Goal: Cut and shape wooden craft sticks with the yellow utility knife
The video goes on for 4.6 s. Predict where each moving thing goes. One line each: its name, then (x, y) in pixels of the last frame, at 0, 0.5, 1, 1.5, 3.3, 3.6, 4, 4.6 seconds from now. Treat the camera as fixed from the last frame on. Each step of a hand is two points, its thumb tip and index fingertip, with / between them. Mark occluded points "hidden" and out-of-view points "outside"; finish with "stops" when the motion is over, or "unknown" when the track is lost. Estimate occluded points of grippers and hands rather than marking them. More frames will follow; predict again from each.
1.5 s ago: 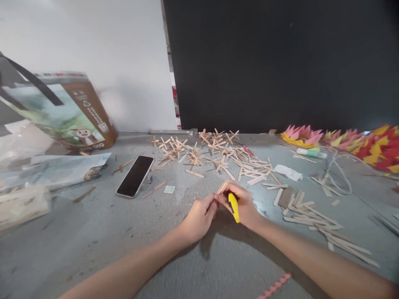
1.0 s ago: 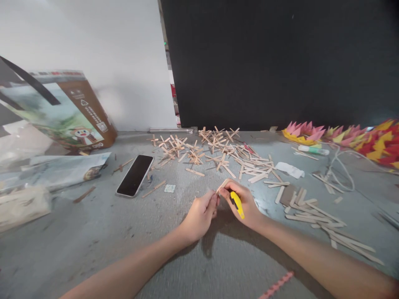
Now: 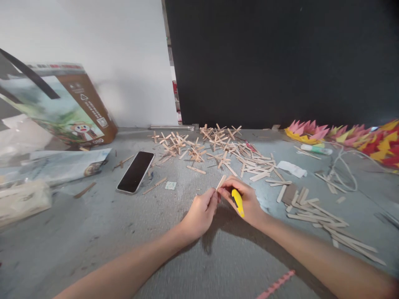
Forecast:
yellow utility knife: (238, 202) (236, 202) (237, 204) (231, 204) (254, 204) (249, 209) (247, 215) (242, 217)
wooden craft stick: (219, 184) (221, 186) (220, 186) (218, 184) (207, 178) (212, 180) stops
left hand: (217, 194)/(216, 206) (218, 196)/(219, 207) (217, 196)/(218, 207) (217, 196)/(217, 206) (209, 185)/(212, 196) (212, 188)/(214, 199) (214, 190)/(214, 202) (213, 189)/(213, 202)
right hand: (221, 192)/(220, 192) (222, 190)/(224, 197) (223, 190)/(223, 195) (221, 192)/(220, 192) (244, 191)/(230, 186) (230, 196)/(226, 188) (227, 201)/(225, 192) (223, 200)/(222, 196)

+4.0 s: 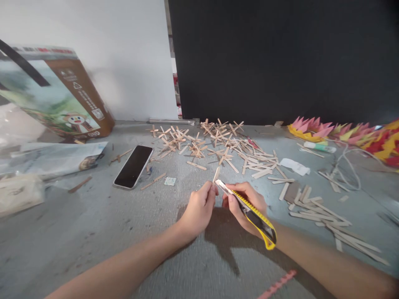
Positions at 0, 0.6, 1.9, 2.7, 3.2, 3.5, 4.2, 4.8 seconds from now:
yellow utility knife: (251, 213) (246, 216) (260, 199) (260, 196) (257, 201) (256, 201) (255, 209) (252, 215)
right hand: (229, 198)/(227, 189) (225, 198)/(224, 193) (236, 187)/(232, 188) (241, 185)/(235, 182) (235, 188)/(231, 187) (235, 190)/(231, 188) (232, 192)/(229, 190) (230, 195)/(228, 193)

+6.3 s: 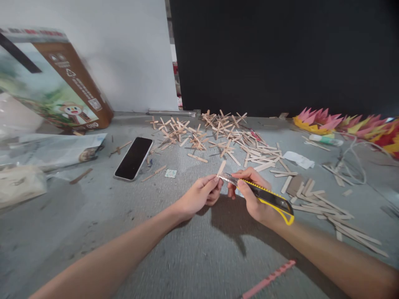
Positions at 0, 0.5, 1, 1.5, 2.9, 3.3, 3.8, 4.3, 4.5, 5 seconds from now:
yellow utility knife: (262, 194) (259, 194) (256, 193) (248, 206) (244, 196) (262, 198) (250, 207) (251, 209) (247, 210) (247, 212)
left hand: (220, 178)/(218, 190) (219, 175)/(216, 188) (217, 173)/(214, 187) (220, 175)/(220, 185) (222, 179)/(217, 163) (221, 177)/(216, 178) (217, 178)/(218, 189) (217, 181)/(219, 190) (216, 181)/(219, 191) (215, 184)/(218, 192)
right hand: (238, 182)/(235, 181) (237, 181)/(234, 180) (236, 181)/(233, 179) (233, 185)/(224, 173) (234, 181)/(228, 160) (244, 180)/(231, 173) (227, 192)/(226, 181) (227, 190)/(227, 181) (227, 192)/(224, 181) (226, 192)/(224, 183)

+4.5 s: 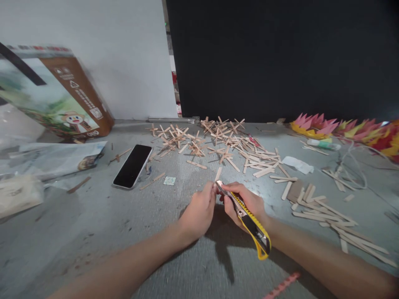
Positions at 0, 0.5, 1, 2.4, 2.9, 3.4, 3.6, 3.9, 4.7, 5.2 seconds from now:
yellow utility knife: (247, 218) (247, 221) (246, 221) (245, 220) (247, 219) (248, 221) (248, 219) (252, 215) (252, 211) (261, 176)
wooden craft stick: (217, 178) (218, 178) (217, 178) (215, 175) (216, 176) (218, 176) (218, 176) (217, 175) (214, 177) (225, 186)
right hand: (226, 200)/(223, 189) (225, 200)/(223, 191) (224, 200)/(222, 191) (225, 199)/(222, 189) (225, 199)/(222, 189) (226, 201)/(223, 190) (224, 201)/(223, 191) (228, 196)/(226, 190) (227, 193)/(224, 187) (233, 171)/(233, 168)

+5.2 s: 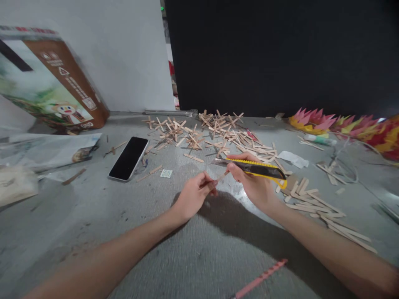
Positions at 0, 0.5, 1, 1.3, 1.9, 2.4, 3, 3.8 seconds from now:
yellow utility knife: (256, 169) (239, 156) (240, 157) (244, 152) (246, 160) (250, 170) (238, 172) (224, 178)
wooden craft stick: (220, 179) (220, 197) (211, 190) (215, 188) (215, 185) (216, 187) stops
left hand: (217, 181)/(213, 189) (213, 188)/(215, 192) (218, 194)/(214, 184) (220, 196)/(219, 179) (221, 198)/(217, 183) (221, 198)/(218, 177) stops
right hand: (228, 164)/(228, 161) (229, 161)/(237, 155) (237, 154)/(237, 156) (237, 152)/(253, 139) (235, 169)/(247, 166) (254, 167)/(246, 168) (249, 173)/(242, 174) (228, 181)/(231, 177)

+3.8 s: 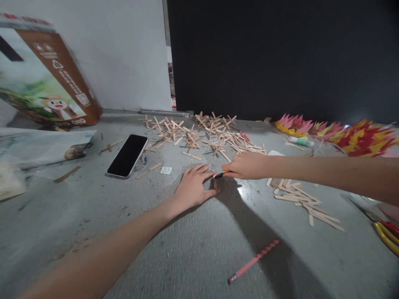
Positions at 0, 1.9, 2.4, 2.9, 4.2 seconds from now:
yellow utility knife: (222, 174) (214, 176) (215, 177) (217, 172) hidden
right hand: (225, 176)/(228, 173) (218, 180)/(220, 179) (217, 180)/(212, 173) (219, 174)/(221, 169) unknown

